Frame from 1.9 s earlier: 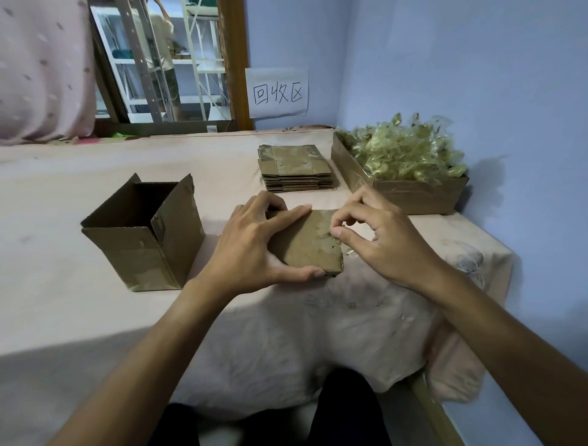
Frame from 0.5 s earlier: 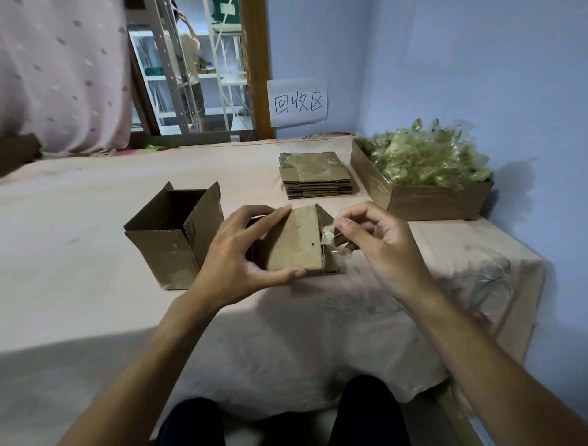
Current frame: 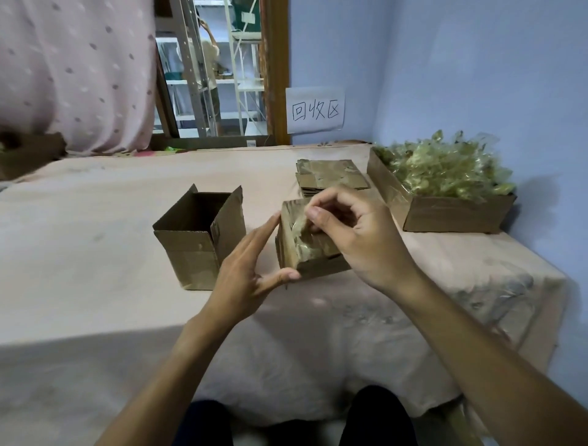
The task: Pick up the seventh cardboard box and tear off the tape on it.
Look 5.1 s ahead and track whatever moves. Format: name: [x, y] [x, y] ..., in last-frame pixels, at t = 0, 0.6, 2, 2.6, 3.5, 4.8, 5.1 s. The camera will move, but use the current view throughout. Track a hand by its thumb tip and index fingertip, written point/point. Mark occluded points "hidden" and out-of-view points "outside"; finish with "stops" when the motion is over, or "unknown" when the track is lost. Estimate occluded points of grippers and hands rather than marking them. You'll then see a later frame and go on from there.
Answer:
small taped cardboard box: [308, 244] [336, 245] [344, 266] [345, 265] [346, 265] [354, 262] [347, 259]
crumpled yellowish clear tape: [302, 232] [299, 254] [327, 253] [335, 242] [336, 233] [375, 235] [378, 236]
left hand: [299, 271]/[280, 212] [308, 273]/[290, 234] [320, 265]/[313, 234] [318, 259]/[315, 233] [323, 255]/[319, 233] [323, 256]/[319, 235] [313, 255]/[307, 235]
right hand: [312, 209]/[309, 214] [294, 264]/[307, 223] [336, 245]/[332, 245] [342, 229]/[340, 232] [340, 220]/[340, 228] [379, 225]/[376, 232] [386, 229]/[383, 229]

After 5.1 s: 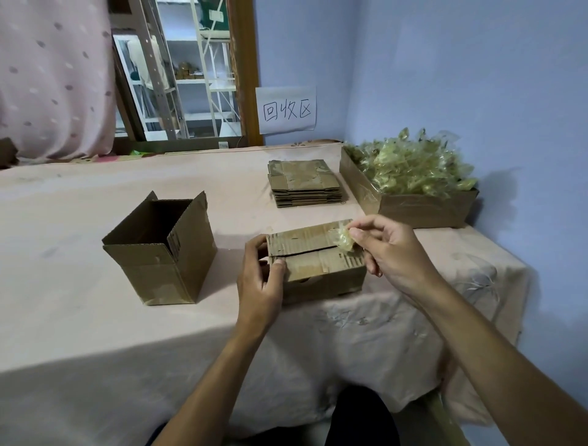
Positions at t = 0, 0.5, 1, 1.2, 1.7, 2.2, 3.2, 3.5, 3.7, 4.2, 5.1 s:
small taped cardboard box: [315, 263] [324, 264] [323, 264] [314, 259] [306, 254] [328, 262] stops
crumpled yellowish clear tape: [345, 238] [353, 243] [359, 232] [351, 231] [342, 226] [365, 237] [360, 234] [360, 234] hidden hidden [368, 251]
left hand: [280, 261]/[274, 240] [298, 254]/[300, 228] [294, 250]/[296, 227] [280, 241]/[284, 221] [294, 225]/[296, 209] [329, 238]/[319, 219] [328, 234]/[321, 221] stops
right hand: [353, 230]/[350, 231] [364, 233]/[356, 232] [364, 225]/[360, 219] [358, 225]/[356, 226] [347, 227]/[344, 224] [375, 231]/[369, 229] [365, 257]/[344, 242] [357, 268]/[348, 253] [352, 273]/[350, 257] [348, 276]/[370, 265] [373, 250]/[367, 243]

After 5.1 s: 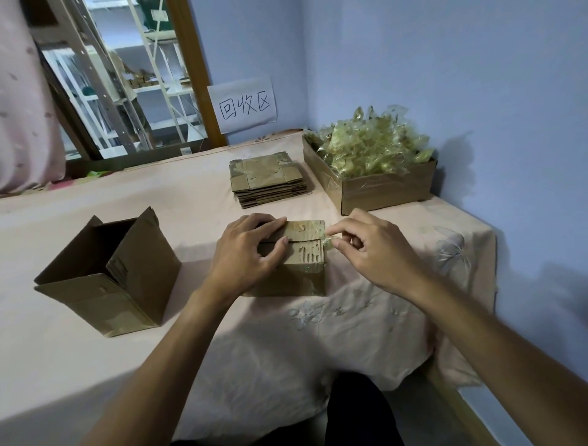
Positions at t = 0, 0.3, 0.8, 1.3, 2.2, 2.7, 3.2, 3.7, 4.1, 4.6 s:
crumpled yellowish clear tape: [327, 242] [328, 239] [329, 230] [330, 236] [319, 218] [316, 215] [321, 211] [318, 212] [315, 211] [326, 204]
left hand: [285, 236]/[283, 219] [285, 236]/[282, 219] [285, 234]/[281, 218] [284, 236]/[281, 219] [283, 242]/[280, 221] [285, 244]/[281, 220] [284, 244]/[288, 225] [284, 245]/[288, 226] stops
right hand: [333, 240]/[325, 234] [332, 232]/[328, 232] [337, 217]/[334, 208] [334, 245]/[326, 223] [315, 226]/[311, 207] [318, 213]/[315, 210] [327, 202]/[318, 205] [326, 200]/[314, 205] [312, 215]/[310, 204] [328, 194]/[322, 203]

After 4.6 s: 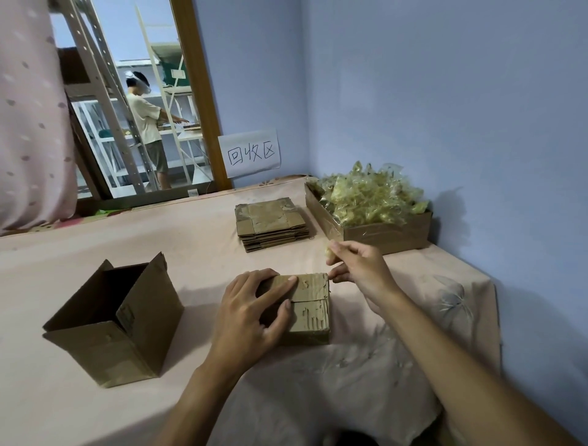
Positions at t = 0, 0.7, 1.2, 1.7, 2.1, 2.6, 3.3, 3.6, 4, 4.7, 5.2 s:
small taped cardboard box: [295, 309] [296, 304] [327, 274] [334, 271] [333, 271] [333, 270] [309, 269] [273, 277] [254, 290] [255, 281] [254, 281]
crumpled yellowish clear tape: [329, 254] [347, 242] [432, 205] [415, 201] [413, 210] [417, 204] hidden hidden hidden hidden hidden
left hand: [288, 300]/[292, 277] [310, 318]/[294, 272] [348, 274]/[322, 243] [353, 267]/[329, 238] [353, 264]/[329, 236] [353, 266]/[330, 236] [328, 267]/[306, 233] [291, 299]/[268, 250] [269, 316]/[243, 263] [254, 322]/[224, 270] [232, 316]/[229, 281]
right hand: [331, 244]/[326, 253] [352, 249]/[345, 239] [434, 207]/[439, 201] [418, 204]/[419, 202] [422, 210]/[416, 209] [422, 206]/[424, 207] [364, 243]/[357, 217] [311, 302]/[299, 236] [285, 320]/[273, 251] [297, 307]/[291, 252] [296, 300]/[289, 266]

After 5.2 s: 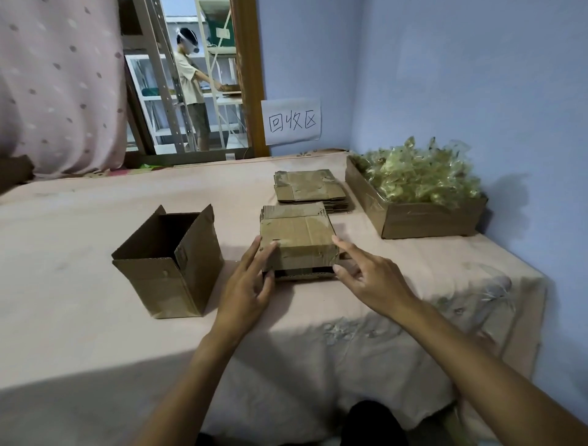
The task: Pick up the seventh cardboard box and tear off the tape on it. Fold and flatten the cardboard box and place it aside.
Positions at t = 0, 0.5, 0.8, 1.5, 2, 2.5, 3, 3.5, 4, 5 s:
small taped cardboard box: [297, 243] [297, 249] [297, 250] [295, 250] [296, 248] [299, 248] [297, 247] [281, 252] [278, 263] [290, 272]
left hand: [272, 273]/[274, 239] [290, 287]/[267, 233] [291, 287]/[255, 230] [289, 286]/[264, 232] [288, 277]/[267, 234] [291, 267]/[273, 235] [283, 280]/[261, 238] [279, 296]/[255, 254] [281, 310]/[274, 293] [283, 315]/[271, 292]
right hand: [336, 266]/[333, 233] [336, 264]/[335, 237] [333, 227]/[339, 243] [307, 256]/[326, 227] [337, 263]/[324, 229] [329, 264]/[326, 231] [332, 258]/[325, 228] [316, 263]/[317, 240] [307, 261]/[305, 256] [282, 255]/[294, 245]

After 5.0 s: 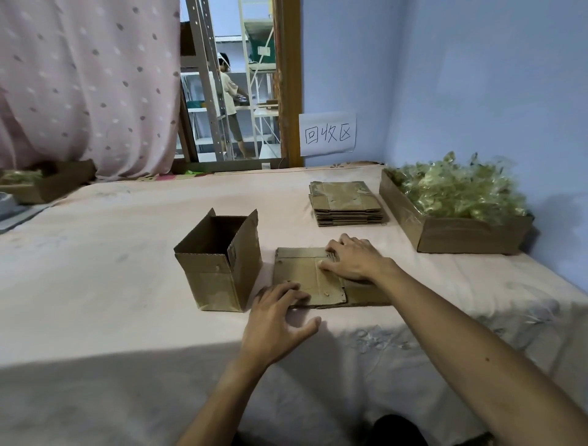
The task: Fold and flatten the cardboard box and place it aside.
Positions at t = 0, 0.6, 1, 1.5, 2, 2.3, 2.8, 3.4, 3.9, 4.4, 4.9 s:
small taped cardboard box: [326, 278] [334, 301] [337, 296] [338, 294] [335, 290] [333, 290] [341, 282] [354, 233] [348, 173] [341, 195] [341, 194]
left hand: [319, 317]/[308, 295] [351, 363]/[330, 301] [324, 343]/[321, 293] [332, 338]/[322, 297] [334, 331]/[325, 296] [338, 335]/[323, 298] [322, 310]/[314, 283] [337, 262]/[326, 231] [331, 180]/[327, 169] [329, 202]/[323, 194] [327, 197]/[322, 193]
right hand: [319, 261]/[329, 252] [365, 296]/[384, 292] [363, 337]/[362, 296] [363, 344]/[355, 295] [363, 304]/[356, 295] [361, 296]/[356, 281] [372, 300]/[370, 278] [387, 253]/[385, 232] [373, 170]/[372, 168] [362, 195]/[360, 199] [358, 196]/[362, 193]

